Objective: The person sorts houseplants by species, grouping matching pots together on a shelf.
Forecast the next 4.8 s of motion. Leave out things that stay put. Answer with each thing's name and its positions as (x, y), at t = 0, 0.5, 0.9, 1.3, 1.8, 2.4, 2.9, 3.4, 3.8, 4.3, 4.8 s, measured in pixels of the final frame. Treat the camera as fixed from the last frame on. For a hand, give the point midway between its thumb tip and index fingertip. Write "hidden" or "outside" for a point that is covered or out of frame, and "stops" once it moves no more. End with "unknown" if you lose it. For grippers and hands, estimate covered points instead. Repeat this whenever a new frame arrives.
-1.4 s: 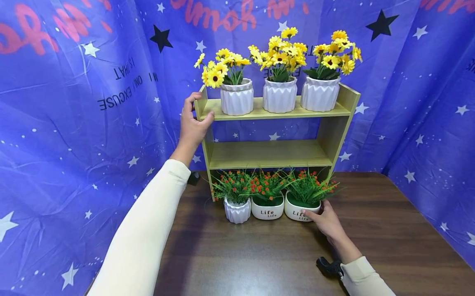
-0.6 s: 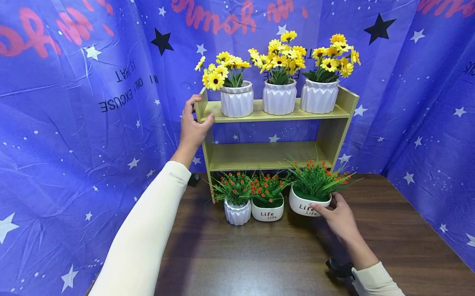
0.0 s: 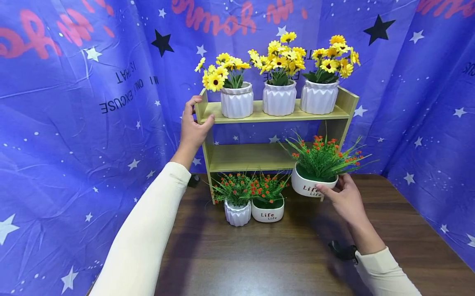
white oval Life pot with orange flowers: (314, 182) (308, 165) (305, 160) (301, 154) (300, 150) stops
right hand: (326, 176) (321, 159) (318, 153) (313, 147) (310, 143) (320, 147) (317, 174) (296, 197) (283, 203) (276, 201) (277, 201)

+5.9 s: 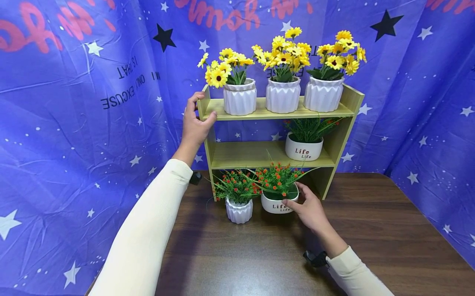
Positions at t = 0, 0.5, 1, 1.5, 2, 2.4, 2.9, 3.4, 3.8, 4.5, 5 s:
white oval Life pot with orange flowers: (279, 200) (282, 193) (278, 176) (270, 165) (267, 155) (265, 152) stops
right hand: (290, 192) (295, 185) (291, 169) (282, 156) (276, 146) (275, 143) (275, 141) (282, 160) (267, 192) (243, 203) (241, 201)

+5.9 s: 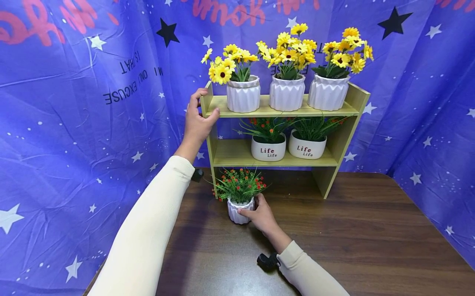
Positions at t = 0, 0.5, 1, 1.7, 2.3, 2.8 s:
white ribbed pot with orange flowers: (240, 209) (240, 210) (241, 209) (239, 187) (235, 163) (234, 156)
right hand: (244, 203) (244, 204) (244, 203) (243, 182) (239, 157) (236, 149)

